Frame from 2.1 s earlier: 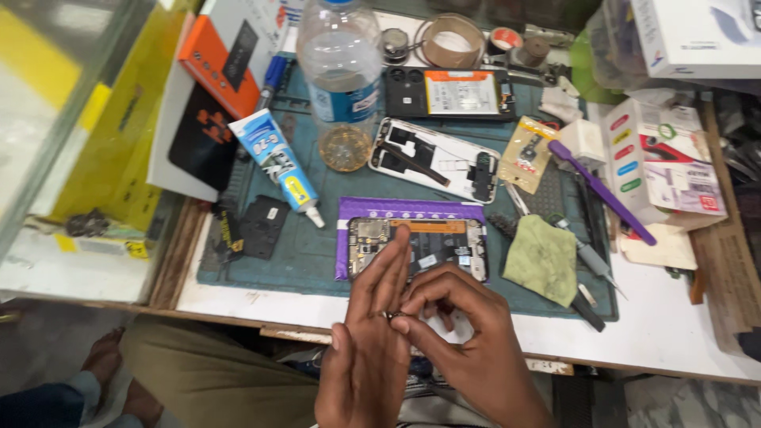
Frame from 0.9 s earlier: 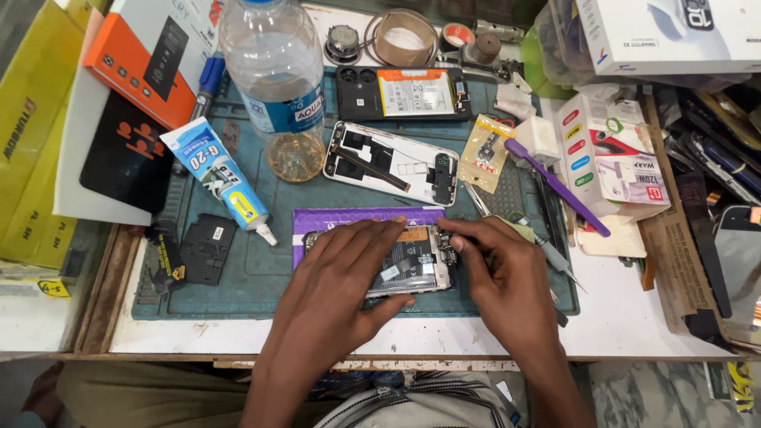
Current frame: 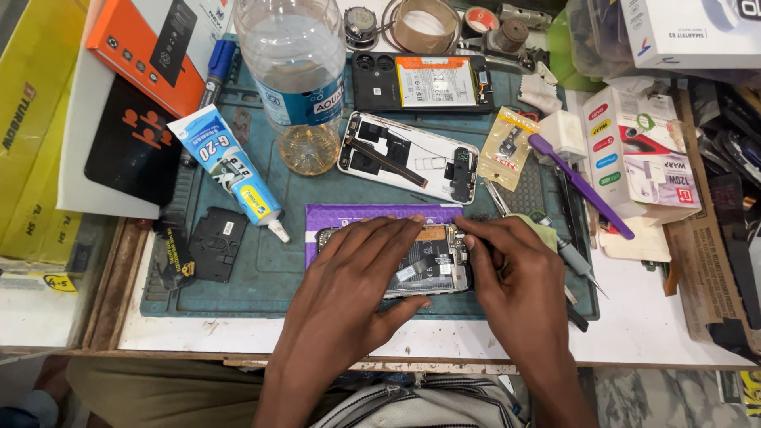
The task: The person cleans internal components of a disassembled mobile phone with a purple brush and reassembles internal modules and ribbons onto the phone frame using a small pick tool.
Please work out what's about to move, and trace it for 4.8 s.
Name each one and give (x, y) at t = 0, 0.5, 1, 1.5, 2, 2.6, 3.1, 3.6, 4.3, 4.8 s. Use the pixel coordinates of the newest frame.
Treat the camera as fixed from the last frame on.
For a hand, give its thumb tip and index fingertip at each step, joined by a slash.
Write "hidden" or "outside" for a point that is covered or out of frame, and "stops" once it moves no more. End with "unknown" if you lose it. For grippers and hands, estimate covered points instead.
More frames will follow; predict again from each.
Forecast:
left hand: (423, 306)/(413, 222) (423, 307)/(416, 223) (420, 309)/(413, 224) (420, 305)/(413, 223) (419, 304)/(417, 222) (415, 306)/(415, 227) (416, 293)/(413, 221) (416, 299)/(411, 232) (413, 301)/(412, 243) (412, 306)/(414, 248)
right hand: (470, 240)/(462, 214) (470, 244)/(462, 225) (468, 260)/(466, 239) (471, 271)/(461, 239) (471, 285)/(461, 246) (492, 286)/(505, 236) (460, 286)/(452, 251) (460, 288)/(459, 243) (460, 271)/(461, 232) (456, 272)/(457, 234)

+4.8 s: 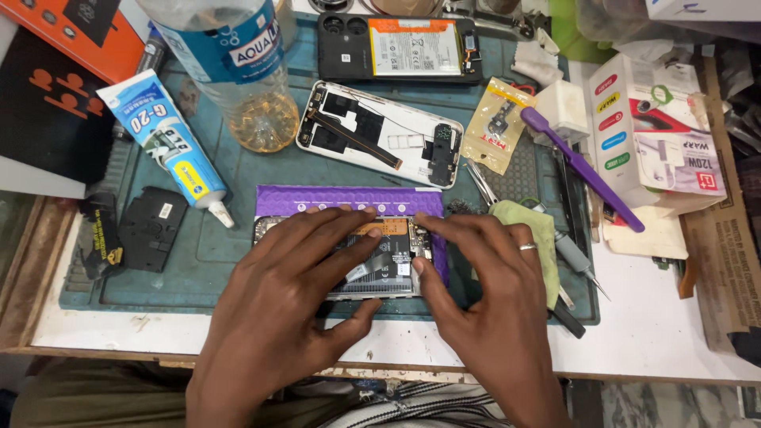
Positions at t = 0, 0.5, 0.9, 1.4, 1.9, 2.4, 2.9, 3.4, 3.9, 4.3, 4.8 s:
dark flex ribbon cable: (354, 139) (354, 139) (354, 139) (354, 139) (354, 139) (342, 124) (370, 127) (342, 231) (344, 233) (349, 231) (351, 224)
left hand: (368, 305)/(370, 235) (368, 308)/(371, 237) (366, 304)/(367, 234) (368, 306)/(368, 233) (337, 273)/(315, 234) (307, 252)/(287, 217) (287, 236)/(260, 201) (295, 253)/(281, 214) (306, 273)/(291, 240) (303, 265)/(292, 236) (197, 261)/(201, 242)
right hand: (423, 265)/(425, 219) (431, 270)/(423, 234) (423, 281)/(432, 230) (423, 286)/(432, 233) (415, 215)/(417, 169) (326, 123)/(332, 109) (346, 117)/(354, 128) (318, 233)/(312, 220) (311, 238)/(312, 229) (317, 247)/(317, 230) (320, 255)/(312, 223)

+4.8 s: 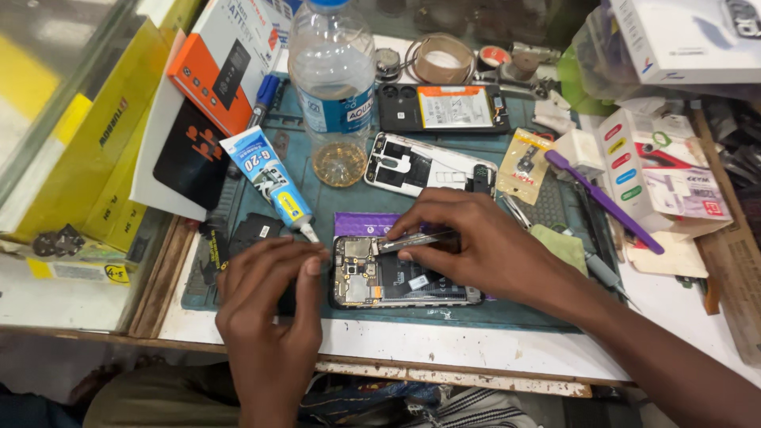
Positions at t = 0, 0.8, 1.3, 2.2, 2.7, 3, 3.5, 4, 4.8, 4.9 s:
left hand: (318, 262)/(319, 249) (351, 295)/(359, 260) (351, 297)/(357, 263) (383, 321)/(365, 250) (384, 320)/(366, 252) (383, 320)/(367, 252) (391, 326)/(369, 251) (397, 327)/(366, 251) (402, 328)/(368, 245) (402, 326)/(372, 247)
right hand: (403, 259)/(395, 236) (407, 266)/(390, 245) (409, 269)/(397, 251) (406, 269)/(395, 253) (456, 272)/(425, 238) (502, 258)/(479, 230) (508, 278)/(480, 248) (510, 281)/(477, 250) (511, 288)/(475, 248) (509, 288)/(476, 248)

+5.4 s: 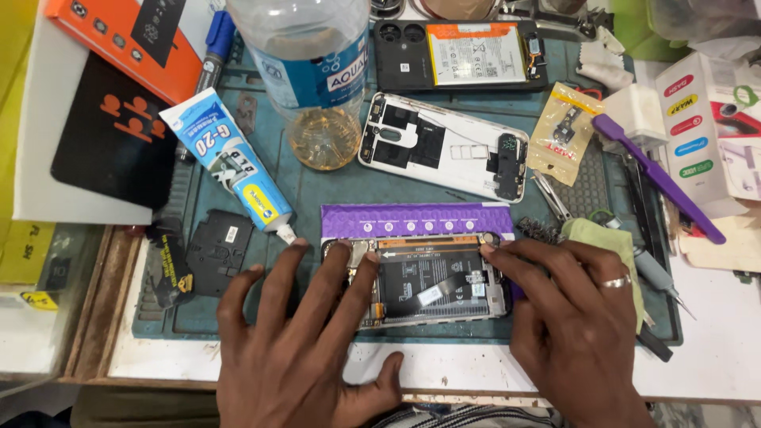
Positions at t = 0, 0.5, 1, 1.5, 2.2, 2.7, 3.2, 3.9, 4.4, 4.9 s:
opened phone frame with battery: (414, 279) (414, 279) (414, 279) (414, 279) (414, 279) (414, 279) (414, 277) (419, 265) (413, 264) (400, 262)
left hand: (398, 354)/(364, 259) (389, 361)/(362, 263) (405, 360)/(360, 266) (400, 352)/(366, 271) (373, 344)/(362, 275) (379, 349)/(363, 276) (386, 341)/(364, 270) (371, 328)/(373, 269) (324, 317)/(357, 290) (320, 310)/(342, 282)
right hand: (536, 297)/(496, 252) (530, 303)/(498, 258) (533, 307)/(508, 260) (531, 303)/(509, 254) (528, 298)/(503, 252) (530, 295)/(508, 252) (478, 322)/(497, 258) (474, 314)/(493, 248) (490, 305)/(502, 251) (410, 286)/(393, 266)

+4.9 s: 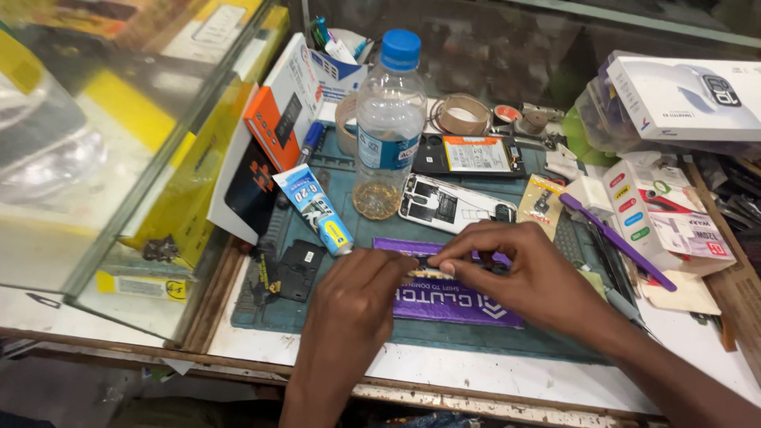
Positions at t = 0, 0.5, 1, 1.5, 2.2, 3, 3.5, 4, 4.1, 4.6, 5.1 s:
opened phone frame with battery: (438, 269) (428, 259) (428, 259) (430, 257) (432, 259) (431, 260) (432, 255) (432, 250) stops
left hand: (390, 288)/(409, 262) (389, 276)/(405, 250) (391, 277)/(407, 244) (389, 275)/(407, 243) (390, 271)/(411, 239) (389, 270)/(407, 244) (390, 266)/(405, 245) (388, 264)/(405, 242) stops
right hand: (450, 273)/(437, 263) (446, 260)/(436, 252) (450, 257)/(438, 249) (448, 254)/(437, 248) (452, 258)/(440, 250) (450, 258)/(438, 248) (447, 245)/(433, 240) (447, 246)/(430, 232) (444, 245)/(425, 228) (447, 242)/(429, 231) (450, 242)/(431, 232)

